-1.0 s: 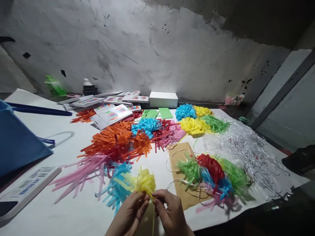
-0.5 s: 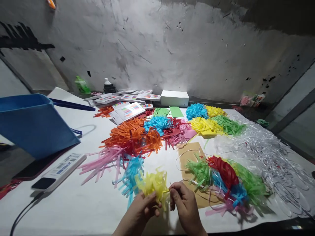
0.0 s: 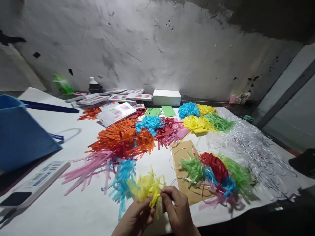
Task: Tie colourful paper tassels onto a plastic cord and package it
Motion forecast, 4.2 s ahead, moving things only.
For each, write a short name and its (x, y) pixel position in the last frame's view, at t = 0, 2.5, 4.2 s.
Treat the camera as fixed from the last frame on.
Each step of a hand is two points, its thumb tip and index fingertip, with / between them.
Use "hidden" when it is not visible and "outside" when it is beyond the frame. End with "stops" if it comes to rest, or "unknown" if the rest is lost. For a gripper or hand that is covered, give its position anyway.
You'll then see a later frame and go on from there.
yellow paper tassel: (148, 187) (130, 210) (130, 210)
green paper tassel: (192, 169) (158, 185) (127, 189)
orange paper tassel: (145, 142) (145, 142) (167, 154)
thin silvery plastic cord: (178, 179) (178, 166) (180, 166)
right hand: (164, 195)/(160, 197) (168, 187)/(167, 176) (177, 173)/(175, 173)

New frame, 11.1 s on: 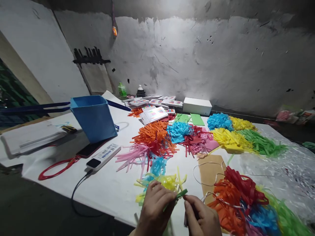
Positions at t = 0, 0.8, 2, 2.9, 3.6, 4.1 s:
yellow paper tassel: (165, 184) (165, 184) (183, 192) (183, 204) (181, 207) (200, 188)
green paper tassel: (170, 211) (209, 195) (207, 183) stops
thin silvery plastic cord: (199, 190) (181, 180) (195, 184) (197, 196) (193, 202) (178, 180)
left hand: (173, 197)/(177, 200) (160, 173)/(160, 178) (179, 205)/(182, 209) (184, 194)/(185, 200) (187, 208)/(190, 205) (161, 175)/(163, 179)
right hand: (184, 200)/(180, 196) (224, 196)/(221, 188) (191, 189)/(187, 191) (191, 201)/(186, 205) (187, 204)/(183, 211) (213, 190)/(211, 181)

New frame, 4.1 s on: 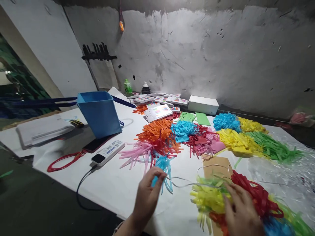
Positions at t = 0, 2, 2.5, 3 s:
yellow paper tassel: (209, 198) (212, 225) stops
pink paper tassel: (137, 153) (120, 153) (131, 163) (150, 173)
red paper tassel: (161, 148) (161, 148) (145, 160) (143, 160)
thin silvery plastic cord: (183, 183) hidden hidden (191, 188)
left hand: (165, 176)/(166, 181) (149, 148)/(147, 148) (150, 143)/(151, 147) (166, 166)/(170, 156)

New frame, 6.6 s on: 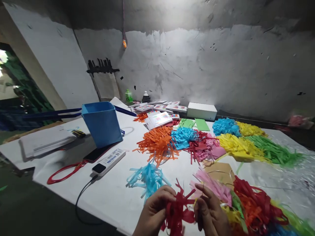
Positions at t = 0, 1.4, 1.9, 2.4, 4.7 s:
red paper tassel: (178, 210) (189, 234) (185, 235) outside (213, 212)
light blue paper tassel: (149, 178) (149, 178) (149, 178) (149, 178) outside
thin silvery plastic cord: (202, 198) hidden hidden (207, 218) (211, 211)
left hand: (174, 205)/(176, 206) (193, 214)/(194, 216) (192, 224)/(199, 222) (191, 214)/(188, 225) (185, 224)/(194, 225)

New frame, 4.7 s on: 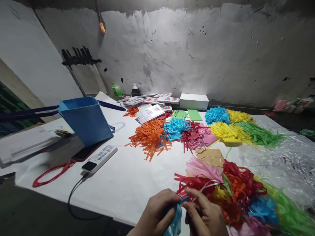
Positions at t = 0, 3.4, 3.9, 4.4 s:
light blue paper tassel: (174, 220) (190, 201) stops
orange paper tassel: (153, 144) outside outside outside
thin silvery plastic cord: (199, 193) (193, 208) (191, 209) (189, 211)
left hand: (176, 207)/(184, 206) (177, 217)/(184, 211) (175, 220)/(184, 219) (177, 227)/(184, 235)
right hand: (186, 200)/(182, 194) (186, 227)/(178, 224) unknown

